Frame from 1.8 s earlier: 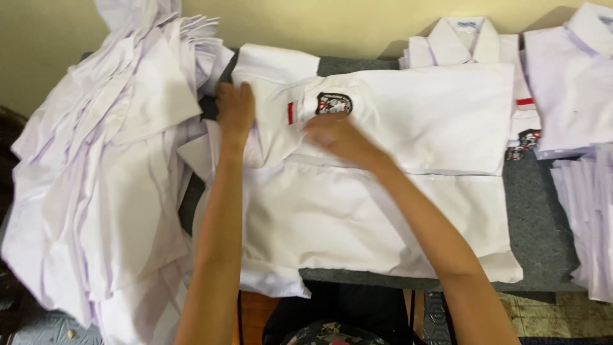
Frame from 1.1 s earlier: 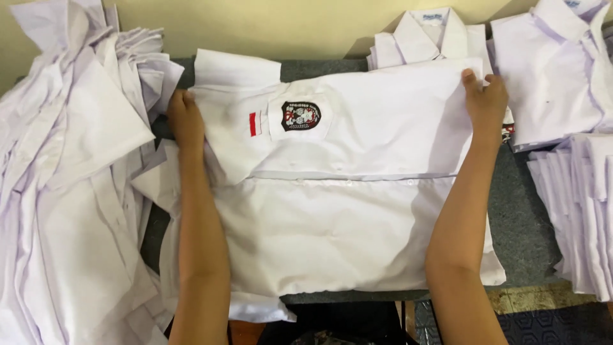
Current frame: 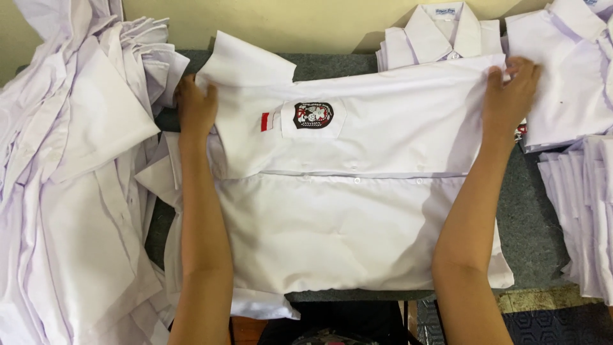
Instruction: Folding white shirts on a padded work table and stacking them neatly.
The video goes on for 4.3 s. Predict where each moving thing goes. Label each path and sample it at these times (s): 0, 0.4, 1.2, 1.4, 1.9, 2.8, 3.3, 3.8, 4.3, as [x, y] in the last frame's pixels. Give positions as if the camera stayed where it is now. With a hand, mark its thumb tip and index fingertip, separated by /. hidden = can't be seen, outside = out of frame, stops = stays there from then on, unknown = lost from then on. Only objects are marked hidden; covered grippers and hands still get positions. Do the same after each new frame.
left hand: [210, 86]/[199, 76] [247, 114]/[239, 88] [208, 154]/[187, 138] [210, 154]/[185, 138] [200, 143]/[185, 142] [191, 129]/[184, 144] [193, 135]/[176, 133] [225, 83]/[217, 91] [222, 71]/[218, 70]
right hand: [495, 69]/[508, 62] [429, 136]/[413, 121] [518, 177]/[495, 152] [492, 196]/[472, 170] [519, 111]/[513, 109] [505, 70]/[518, 73] [497, 75]/[516, 76] [445, 137]/[445, 127] [299, 112]/[300, 96]

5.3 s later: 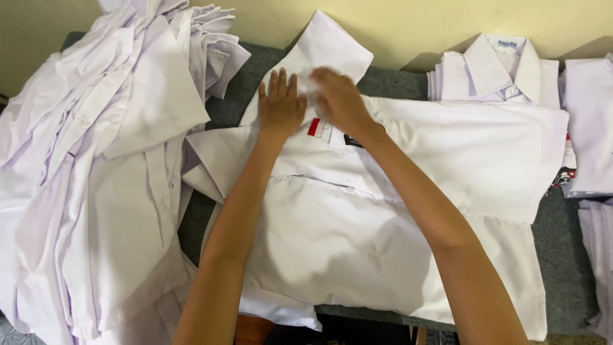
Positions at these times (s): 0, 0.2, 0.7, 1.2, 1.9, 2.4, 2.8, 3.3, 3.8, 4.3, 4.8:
left hand: [303, 95]/[294, 74] [300, 94]/[293, 72] [297, 92]/[291, 71] [296, 93]/[290, 71] [268, 185]/[303, 156] [250, 182]/[289, 163] [323, 150]/[333, 128] [338, 129]/[342, 105] [315, 117]/[313, 95] [299, 109]/[293, 88] [298, 108]/[293, 85]
right hand: [318, 94]/[308, 76] [317, 105]/[312, 85] [403, 120]/[404, 97] [464, 130]/[463, 103] [443, 209]/[435, 193] [474, 219]/[457, 204] [420, 189]/[408, 180] [346, 142]/[346, 126] [373, 127]/[377, 110] [416, 124]/[423, 104] [496, 125]/[502, 104]

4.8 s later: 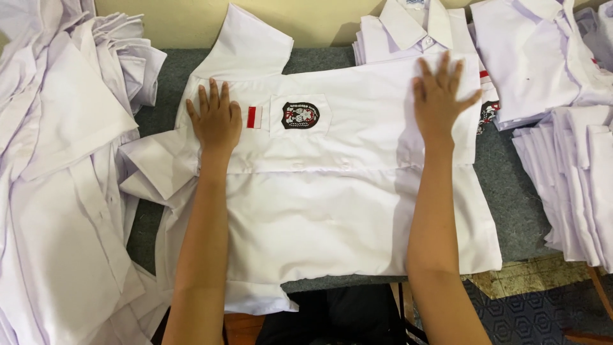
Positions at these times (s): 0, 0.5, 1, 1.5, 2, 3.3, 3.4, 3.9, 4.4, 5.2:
left hand: [232, 102]/[224, 82] [233, 102]/[225, 82] [233, 101]/[225, 82] [233, 101]/[225, 82] [234, 101]/[225, 81] [266, 110]/[264, 91] [250, 108]/[247, 88] [210, 102]/[183, 86] [254, 109]/[253, 89] [244, 107]/[242, 89]
right hand: [418, 78]/[420, 58] [486, 77]/[488, 77] [489, 79]/[483, 79] [465, 80]/[480, 76] [483, 83]/[492, 75] [322, 107]/[324, 92] [323, 106]/[324, 92] [324, 106]/[324, 91] [272, 147]/[262, 121] [288, 172]/[282, 168]

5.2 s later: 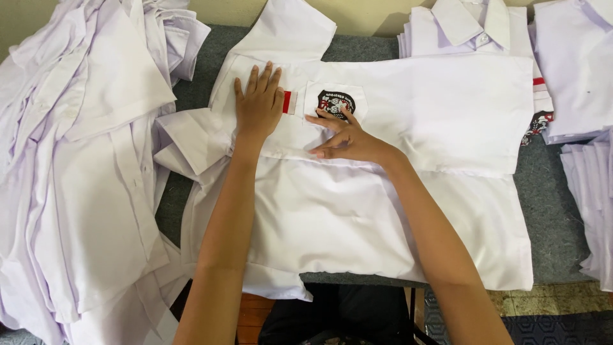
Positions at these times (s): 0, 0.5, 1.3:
right hand: [319, 160]/[312, 155] [319, 160]/[322, 173] [310, 139]/[302, 120]

